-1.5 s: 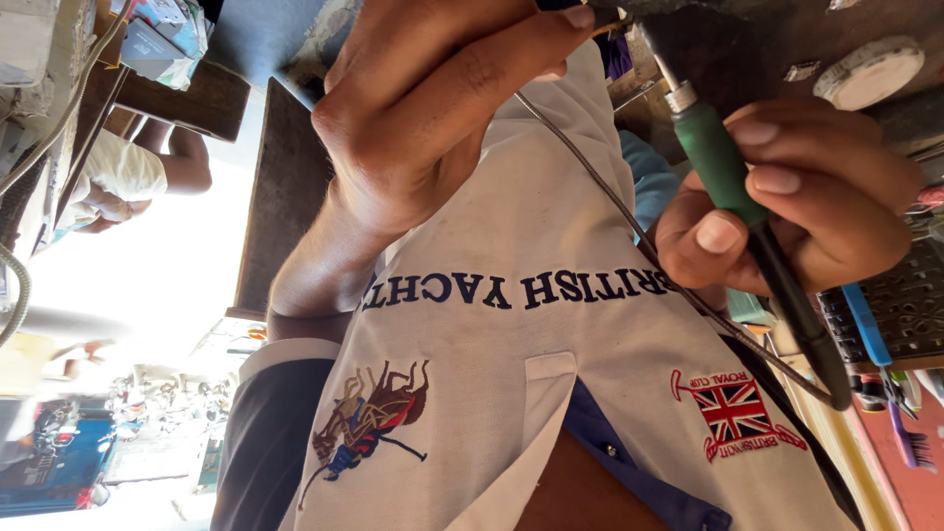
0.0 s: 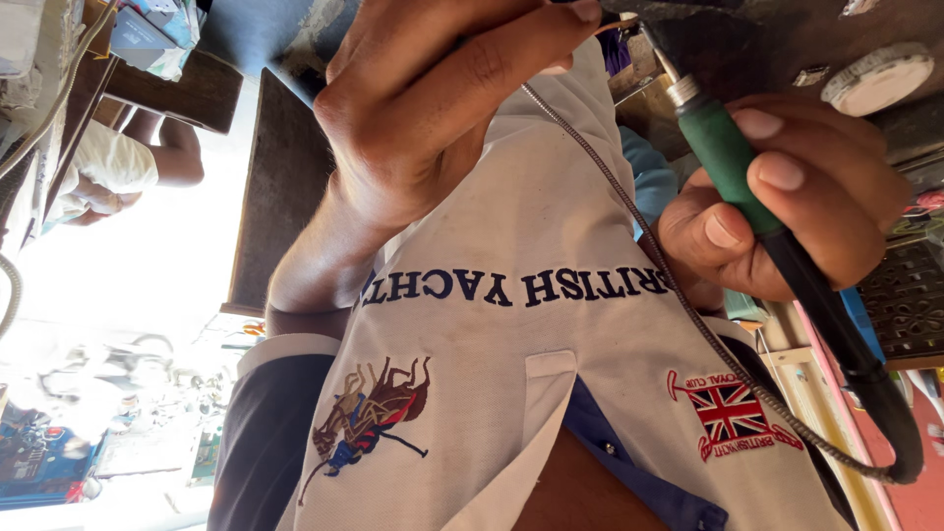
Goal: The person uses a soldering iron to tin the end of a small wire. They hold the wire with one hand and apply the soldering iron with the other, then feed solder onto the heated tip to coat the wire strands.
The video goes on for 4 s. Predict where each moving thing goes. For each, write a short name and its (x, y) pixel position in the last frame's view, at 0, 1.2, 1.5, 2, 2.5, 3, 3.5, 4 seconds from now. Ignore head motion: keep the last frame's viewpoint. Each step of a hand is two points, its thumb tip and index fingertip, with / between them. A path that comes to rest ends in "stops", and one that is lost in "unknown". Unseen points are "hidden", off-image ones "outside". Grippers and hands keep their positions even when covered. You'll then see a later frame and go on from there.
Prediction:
green-handled soldering iron: (737, 180) (740, 193) (722, 175) stops
thin copper wire: (615, 25) (608, 2) (611, 3) (613, 9) (609, 14) (610, 18) stops
left hand: (580, 61)/(586, 17) (557, 35)/(566, 2) (554, 29)/outside (563, 36)/outside (558, 38)/(573, 4) (554, 40)/(574, 11) (563, 45)/(575, 15) (569, 44)/(576, 15)
right hand: (727, 220)/(777, 163) (731, 268)/(771, 221) (702, 189)/(749, 179) (708, 170)/(746, 160) (709, 173)/(746, 157) stops

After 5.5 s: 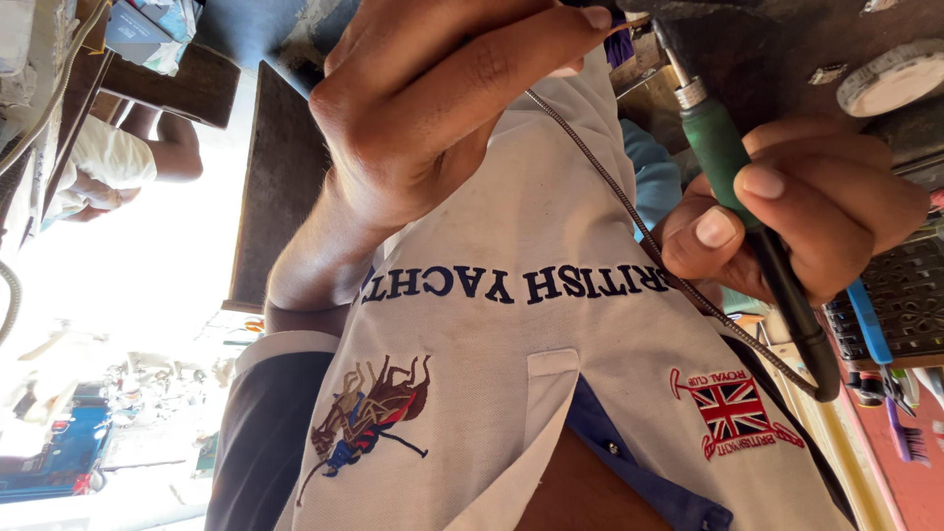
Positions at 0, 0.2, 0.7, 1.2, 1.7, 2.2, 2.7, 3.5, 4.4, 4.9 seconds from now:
green-handled soldering iron: (730, 180) (731, 180) (730, 185) (729, 186) (733, 187) (730, 187) (729, 187) (743, 205) (756, 204) (740, 209)
thin copper wire: (627, 25) (628, 25) (626, 32) (626, 38) (631, 38) (628, 39) (629, 36) (610, 32) (613, 73) (647, 40)
left hand: (578, 50)/(595, 17) (581, 49)/(591, 15) (582, 43)/(593, 15) (578, 75)/(584, 39) (578, 72)/(594, 34) (581, 77)/(591, 41) (578, 68)/(594, 33) (563, 60)/(566, 32) (567, 95)/(571, 48) (620, 70)/(626, 33)
right hand: (722, 187)/(758, 182) (720, 186)/(755, 179) (719, 191)/(757, 184) (721, 195)/(758, 185) (721, 194)/(758, 185) (721, 197)/(759, 187) (720, 201)/(755, 188) (734, 222)/(766, 195) (748, 235)/(788, 198) (738, 230)/(766, 200)

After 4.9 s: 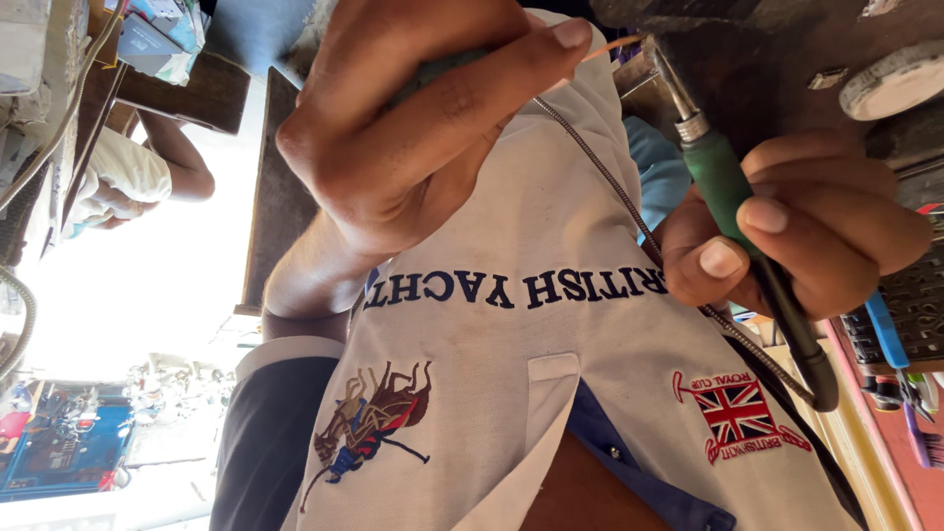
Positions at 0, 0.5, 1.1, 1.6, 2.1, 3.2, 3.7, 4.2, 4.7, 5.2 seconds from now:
thin copper wire: (611, 46) (602, 48) (613, 44) (604, 52) (592, 54) (595, 62) (594, 66) (594, 69) (587, 71) (578, 86)
left hand: (587, 76)/(584, 41) (570, 79)/(571, 39) (550, 79)/(572, 36) (543, 88)/(560, 46) (530, 87)/(548, 52) (552, 89)/(550, 62) (555, 92)/(553, 67) (551, 90)/(552, 73) (540, 102)/(546, 77) (544, 123)/(537, 88)

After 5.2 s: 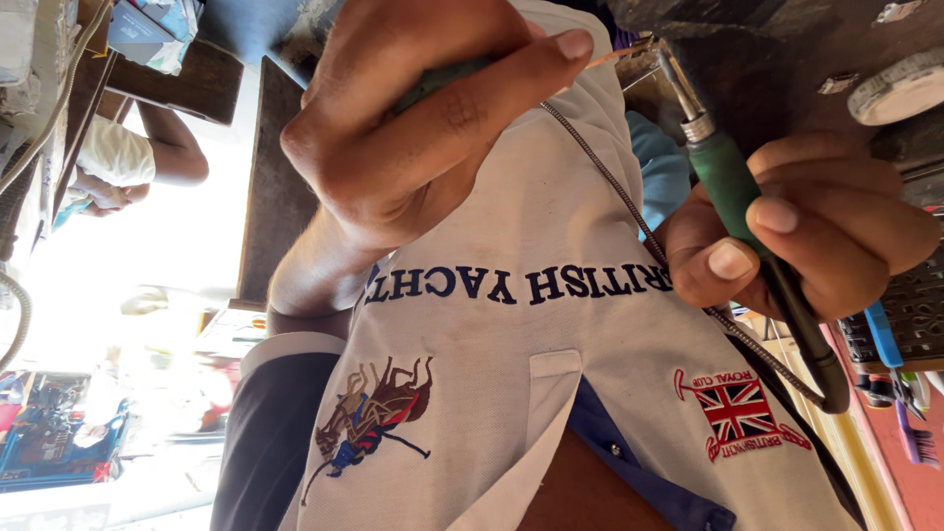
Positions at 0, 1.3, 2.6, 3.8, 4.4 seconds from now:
left hand: (572, 95)/(577, 51) (571, 83)/(589, 45) (565, 85)/(595, 55) (566, 87)/(592, 53) (569, 95)/(561, 59)
right hand: (742, 227)/(773, 194) (732, 214)/(765, 188) (736, 222)/(765, 192) (733, 222)/(763, 198) (744, 245)/(775, 216)

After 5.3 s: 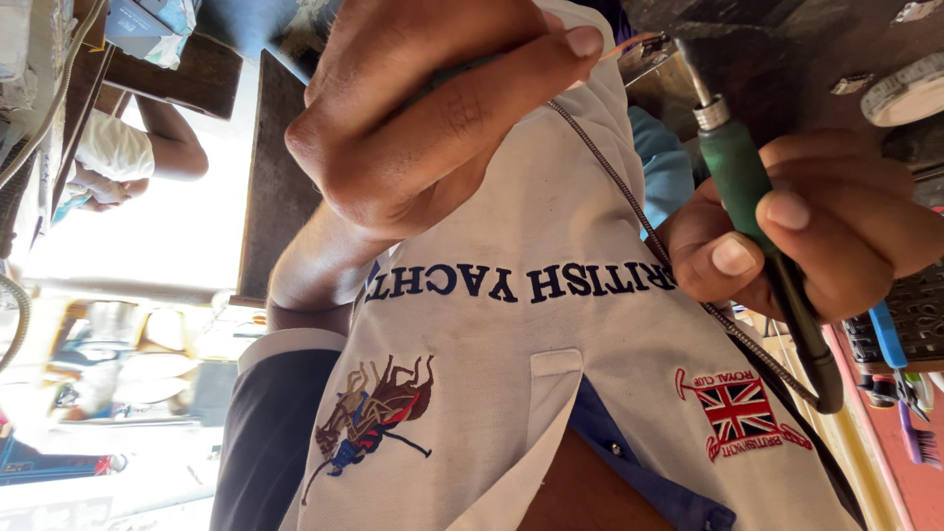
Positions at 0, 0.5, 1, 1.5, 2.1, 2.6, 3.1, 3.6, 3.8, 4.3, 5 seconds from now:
thin copper wire: (625, 44) hidden hidden hidden (632, 35) (631, 39) (625, 38) (605, 47) (600, 46) (622, 36) (625, 25)
left hand: (583, 88)/(583, 49) (583, 82)/(592, 48) (587, 89)/(593, 49) (590, 73)/(590, 47) (614, 69)/(591, 39) (606, 76)/(589, 45) (589, 68)/(580, 41) (580, 70)/(555, 49) (576, 65)/(553, 47) (581, 81)/(574, 47) (585, 72)/(578, 38)
right hand: (741, 218)/(776, 192) (740, 224)/(779, 193) (741, 221)/(781, 191) (738, 219)/(776, 190) (742, 216)/(779, 185) (740, 220)/(781, 185) (738, 218)/(776, 187) (748, 222)/(776, 189) (748, 218)/(779, 186) (746, 214)/(783, 180) (751, 210)/(790, 176)

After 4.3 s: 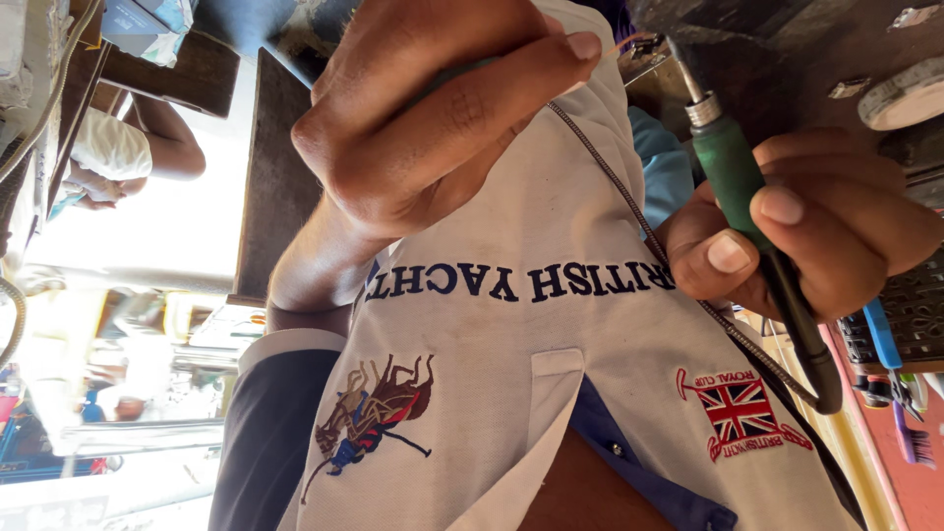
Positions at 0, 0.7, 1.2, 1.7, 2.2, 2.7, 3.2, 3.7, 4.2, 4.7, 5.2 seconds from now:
green-handled soldering iron: (740, 196) (744, 189) (746, 189) (754, 191) (752, 188) (770, 203) (759, 199) (746, 200) stops
left hand: (583, 85)/(579, 51) (587, 76)/(583, 42) (582, 77)/(584, 46) (583, 63)/(593, 41) (582, 70)/(592, 42) (600, 80)/(579, 67) (590, 72)/(585, 46) (585, 84)/(593, 48) (589, 78)/(596, 47) (581, 61)/(590, 35) (582, 81)/(588, 48)
right hand: (739, 221)/(775, 188) (744, 217)/(783, 185) (746, 214)/(777, 181) (745, 224)/(782, 187) (740, 212)/(782, 185) (769, 240)/(803, 200) (744, 224)/(790, 197) (726, 224)/(774, 199) (735, 231)/(777, 201) (737, 240)/(779, 211) (731, 235)/(774, 205)

